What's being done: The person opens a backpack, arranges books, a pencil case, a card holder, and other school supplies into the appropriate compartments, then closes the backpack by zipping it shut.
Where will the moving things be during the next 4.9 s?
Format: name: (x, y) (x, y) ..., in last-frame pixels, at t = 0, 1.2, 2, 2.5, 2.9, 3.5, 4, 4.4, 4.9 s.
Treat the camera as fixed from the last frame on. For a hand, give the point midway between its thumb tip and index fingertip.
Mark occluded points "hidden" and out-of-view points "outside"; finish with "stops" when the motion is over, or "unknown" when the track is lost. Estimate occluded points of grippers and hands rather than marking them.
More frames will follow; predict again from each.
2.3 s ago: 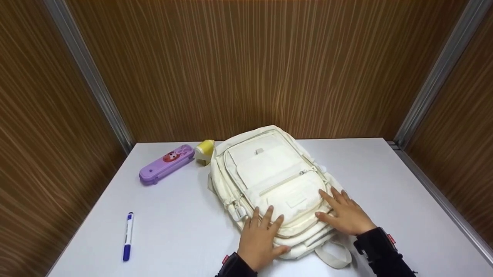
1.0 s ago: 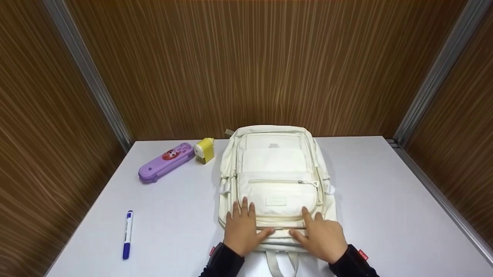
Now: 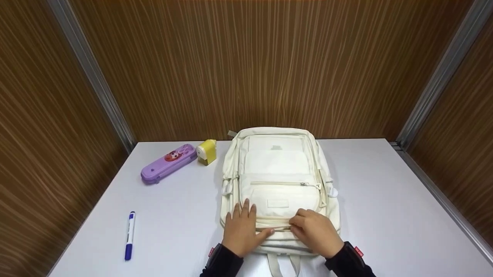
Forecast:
left hand: (268, 215) (221, 183) (194, 175) (179, 173) (172, 173) (172, 176) (171, 175) (170, 177) (173, 180)

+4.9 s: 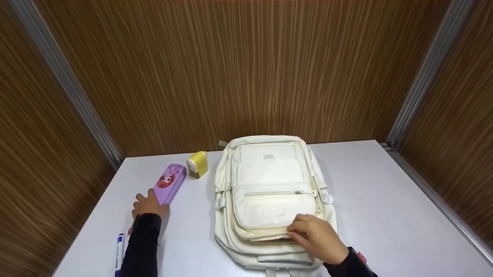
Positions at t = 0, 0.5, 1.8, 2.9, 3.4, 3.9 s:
purple pencil case: (166, 186) (170, 191) (196, 225) (243, 230) (261, 228) (274, 221)
left hand: (163, 197) (172, 200) (192, 239) (239, 240) (260, 232) (273, 219)
right hand: (291, 231) (290, 231) (290, 214) (294, 202) stops

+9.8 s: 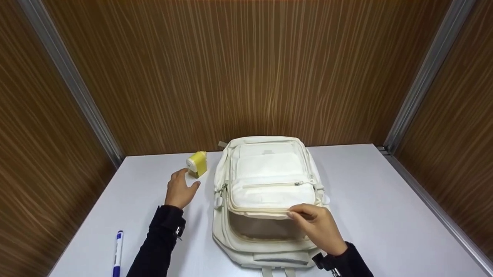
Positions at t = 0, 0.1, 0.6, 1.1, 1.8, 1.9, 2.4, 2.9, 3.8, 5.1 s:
left hand: (198, 173) (197, 173) (196, 170) (200, 166) (201, 162) (201, 161) (202, 162) (200, 163) (197, 165) (196, 166)

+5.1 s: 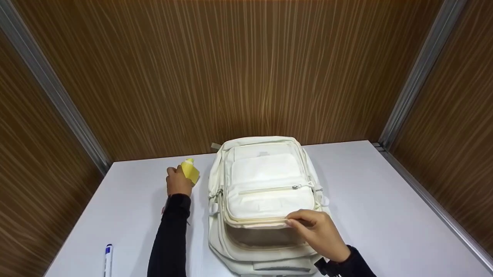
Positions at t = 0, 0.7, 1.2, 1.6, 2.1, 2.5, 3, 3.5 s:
yellow pencil sharpener: (190, 172) (188, 177) (191, 187) (193, 203) (201, 227) (224, 237) (254, 228) (253, 220)
left hand: (188, 171) (189, 175) (190, 185) (193, 200) (201, 228) (223, 245) (251, 231) (249, 216)

